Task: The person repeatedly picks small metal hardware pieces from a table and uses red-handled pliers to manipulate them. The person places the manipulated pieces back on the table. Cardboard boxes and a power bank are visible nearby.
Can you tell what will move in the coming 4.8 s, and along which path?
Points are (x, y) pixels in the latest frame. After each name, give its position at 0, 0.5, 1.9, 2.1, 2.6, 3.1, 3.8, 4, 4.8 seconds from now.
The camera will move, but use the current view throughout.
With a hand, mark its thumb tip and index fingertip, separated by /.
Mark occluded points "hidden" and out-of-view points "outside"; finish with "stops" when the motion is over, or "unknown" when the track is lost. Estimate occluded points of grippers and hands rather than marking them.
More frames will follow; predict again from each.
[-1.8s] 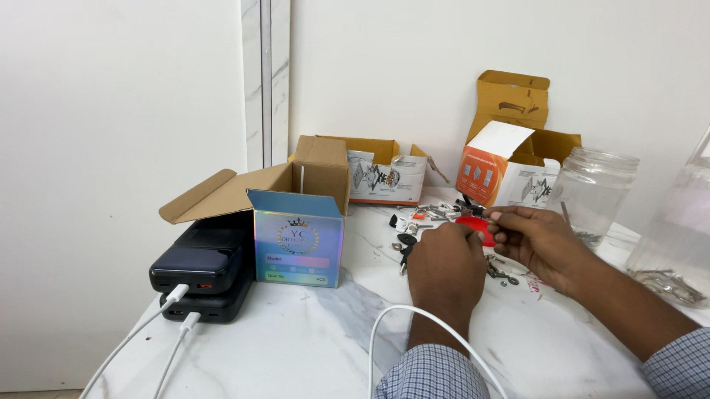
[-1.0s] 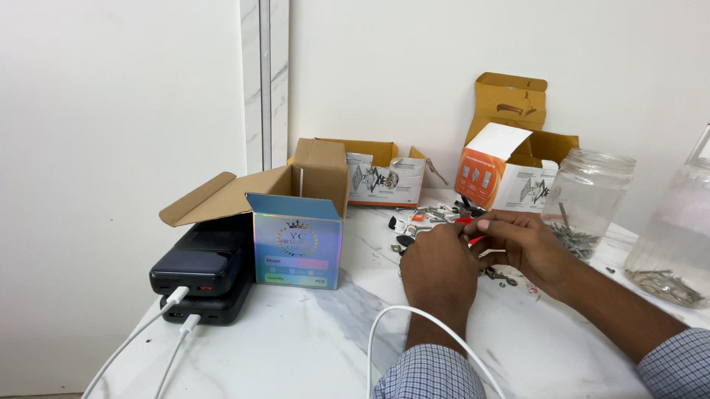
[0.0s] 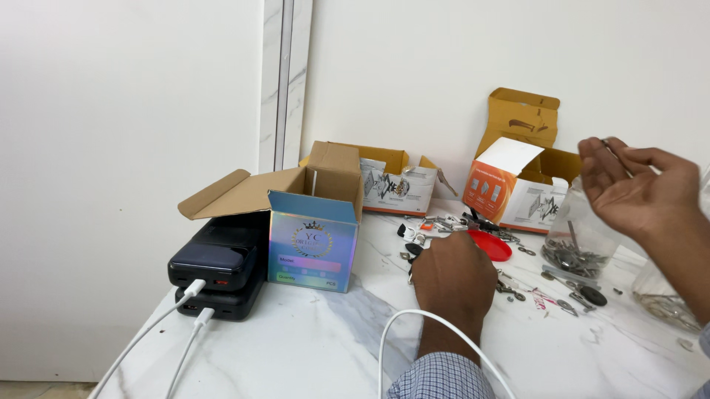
left hand: (463, 258)/(454, 275) (474, 252)/(466, 271) (479, 228)/(488, 225) (477, 230)/(489, 225) (472, 231)/(494, 230) (471, 229)/(488, 226) (484, 240)/(477, 240) (475, 223)/(468, 229) (479, 233)/(472, 238)
right hand: (623, 156)/(605, 143) (506, 214)/(489, 212) (490, 243)/(472, 244) (489, 243)/(470, 244) (485, 239)/(469, 243) (482, 240)/(468, 247) (497, 235)/(484, 235) stops

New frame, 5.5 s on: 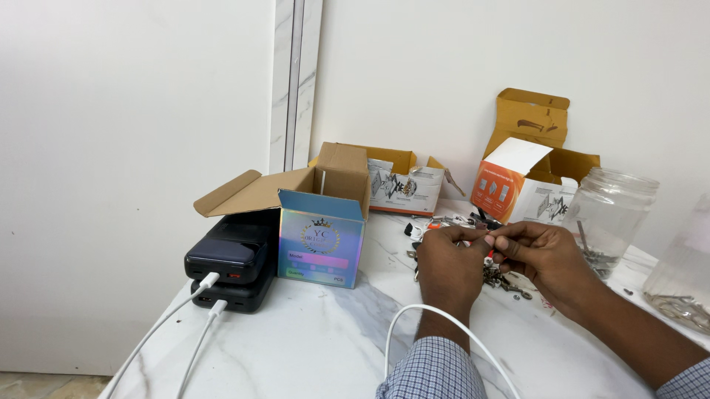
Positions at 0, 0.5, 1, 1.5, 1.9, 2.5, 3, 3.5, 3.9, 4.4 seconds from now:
left hand: (491, 238)/(483, 237) (491, 238)/(483, 236) (492, 233)/(477, 238) (498, 236)/(481, 238) (491, 243)/(482, 244) (482, 234)/(479, 237) (466, 223)/(462, 230) (464, 222)/(460, 229) (441, 218)/(460, 206) (372, 207)/(412, 211)
right hand: (502, 241)/(491, 237) (503, 239)/(491, 236) (500, 235)/(487, 237) (497, 238)/(482, 240) (499, 235)/(482, 237) (500, 240)/(487, 239) (547, 208)/(521, 192) (659, 171)/(648, 159) (500, 232)/(488, 211) (487, 247)/(472, 228)

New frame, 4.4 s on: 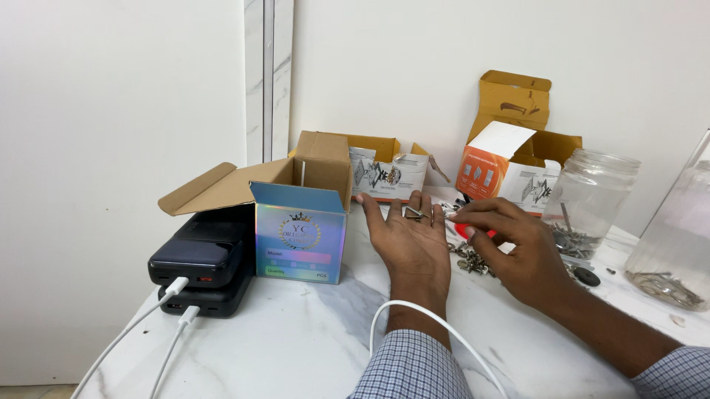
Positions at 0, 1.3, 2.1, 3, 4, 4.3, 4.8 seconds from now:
small bunch of metal screws: (415, 213) hidden hidden hidden (440, 230) hidden hidden
small metal screw: (449, 216) (465, 211) (460, 223) hidden hidden hidden hidden
left hand: (356, 199)/(397, 201) (453, 221)/(456, 204) (450, 212)/(457, 201) (433, 219)/(440, 210) (446, 234)/(435, 204) (455, 243)/(452, 210) (466, 238)/(460, 204)
right hand: (474, 235)/(458, 216) (479, 218)/(471, 208) (478, 226)/(463, 217) (529, 177)/(524, 168) (452, 235)/(439, 226) (457, 236)/(443, 220) (466, 234)/(454, 221)

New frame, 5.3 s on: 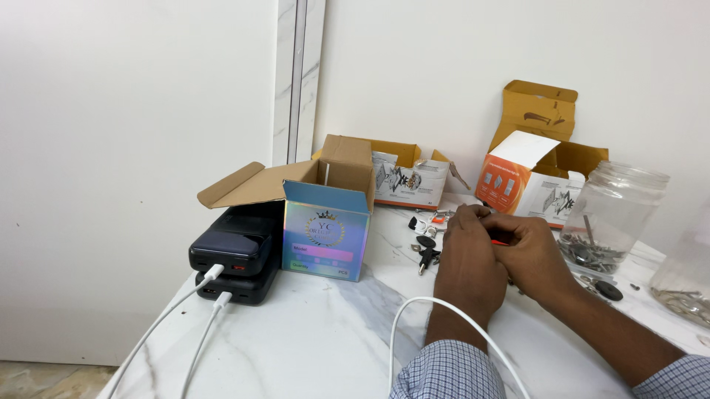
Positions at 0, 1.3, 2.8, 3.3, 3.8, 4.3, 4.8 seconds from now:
left hand: (492, 261)/(482, 219) (492, 274)/(472, 204) (424, 184)/(457, 176) (473, 214)/(470, 209) (457, 214)/(464, 205) (466, 212)/(470, 207) (469, 217)/(472, 208)
right hand: (478, 244)/(470, 231) (476, 244)/(464, 234) (471, 235)/(466, 223) (486, 218)/(479, 214) (488, 220)/(490, 206) (487, 222)/(480, 210) (489, 222)/(486, 212)

